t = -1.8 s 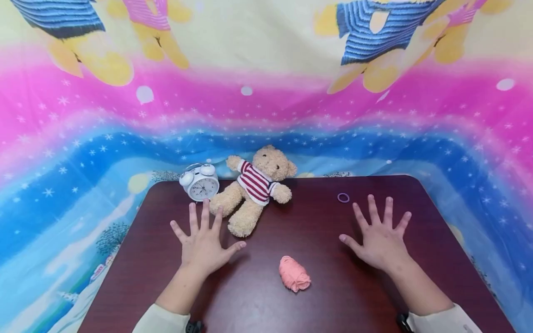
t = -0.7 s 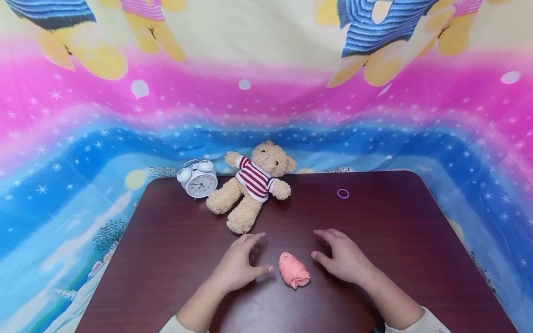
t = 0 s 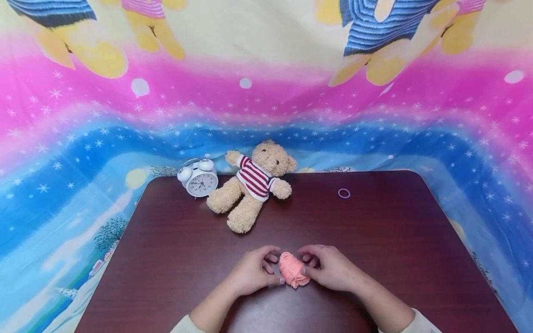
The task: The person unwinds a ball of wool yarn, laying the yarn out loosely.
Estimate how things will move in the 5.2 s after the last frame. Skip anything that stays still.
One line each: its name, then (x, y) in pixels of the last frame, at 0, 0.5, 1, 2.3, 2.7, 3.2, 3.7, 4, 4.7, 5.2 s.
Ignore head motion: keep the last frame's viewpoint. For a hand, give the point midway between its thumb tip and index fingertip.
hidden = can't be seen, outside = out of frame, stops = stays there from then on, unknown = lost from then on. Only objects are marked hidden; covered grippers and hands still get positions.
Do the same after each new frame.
ball of pink yarn: (292, 269) (290, 267) (288, 252) (279, 233) (277, 233) (273, 234) (275, 241) (272, 242) (269, 236) (263, 233)
left hand: (278, 265) (281, 265) (281, 249) (274, 233) (269, 231) (264, 233) (266, 239) (264, 239) (259, 236) (254, 231)
right hand: (296, 261) (293, 262) (290, 248) (279, 246) (288, 246) (300, 243) (311, 219) (317, 206) (331, 217) (348, 225)

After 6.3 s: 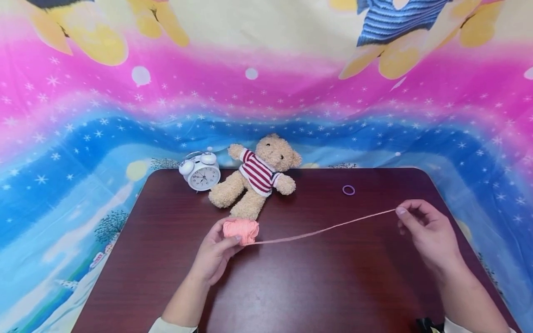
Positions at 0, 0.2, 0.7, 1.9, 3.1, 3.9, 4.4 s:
ball of pink yarn: (241, 231) (235, 230) (230, 231) (202, 230) (184, 228) (190, 227) (194, 226)
left hand: (235, 228) (230, 227) (223, 228) (194, 230) (175, 226) (182, 226) (185, 225)
right hand: (392, 211) (403, 210) (418, 208) (466, 205) (424, 222) (394, 230) (393, 226)

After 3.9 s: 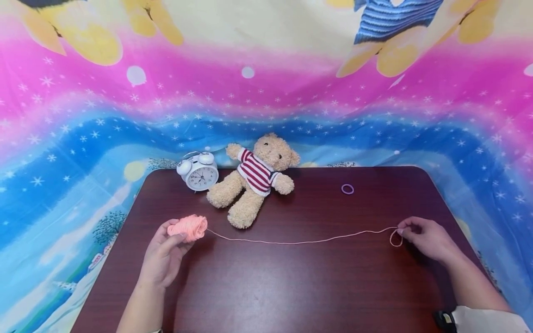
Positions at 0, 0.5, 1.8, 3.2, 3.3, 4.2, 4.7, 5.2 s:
ball of pink yarn: (188, 228) (192, 227) (220, 225) (254, 226) (255, 227) (244, 225) (238, 226) (230, 226)
left hand: (180, 227) (183, 226) (212, 224) (243, 224) (245, 225) (234, 223) (228, 224) (221, 224)
right hand: (393, 228) (392, 225) (341, 217) (266, 227) (264, 226) (264, 227) (279, 223) (298, 222)

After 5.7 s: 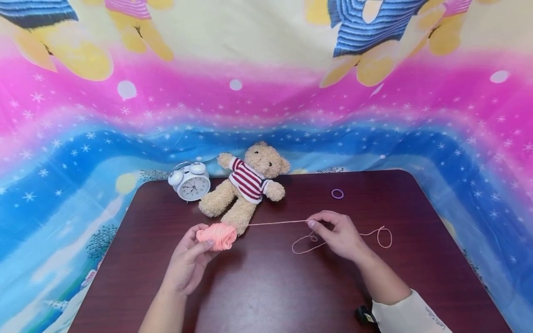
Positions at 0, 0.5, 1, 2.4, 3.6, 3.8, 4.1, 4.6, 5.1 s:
ball of pink yarn: (217, 236) (211, 238) (208, 235) (189, 235) (174, 239) (171, 241) (170, 246) (166, 248) (166, 243)
left hand: (208, 236) (202, 236) (197, 234) (187, 230) (167, 231) (164, 232) (165, 232) (163, 237) (164, 238)
right hand: (304, 222) (321, 217) (331, 221) (360, 220) (405, 218) (409, 217) (415, 214) (417, 214) (407, 223)

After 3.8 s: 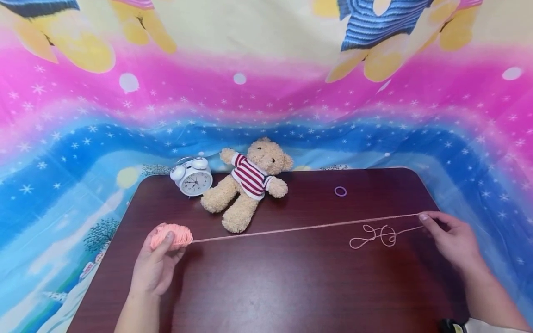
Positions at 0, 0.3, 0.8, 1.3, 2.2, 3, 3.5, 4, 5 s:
ball of pink yarn: (172, 237) (171, 243) (167, 244) (167, 239) (171, 239) (190, 235) (199, 231) (219, 235) (237, 246)
left hand: (166, 227) (167, 227) (165, 232) (165, 234) (167, 232) (183, 230) (193, 229) (214, 233) (231, 242)
right hand: (414, 216) (420, 214) (422, 214) (411, 222) (404, 221) (355, 216) (314, 223) (272, 233) (249, 243)

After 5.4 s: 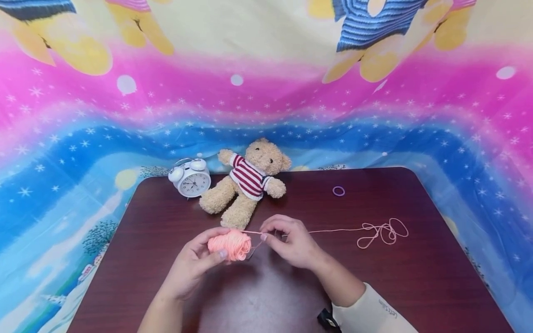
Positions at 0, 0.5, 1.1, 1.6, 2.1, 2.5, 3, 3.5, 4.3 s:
ball of pink yarn: (230, 245) (226, 245) (217, 239) (211, 240) (201, 239) (195, 240) (190, 238) (188, 237) (178, 237)
left hand: (225, 242) (222, 243) (212, 237) (206, 238) (196, 237) (189, 237) (184, 235) (182, 233) (172, 234)
right hand: (258, 236) (271, 231) (288, 232) (307, 225) (327, 222) (343, 223) (361, 222) (376, 221) (402, 212)

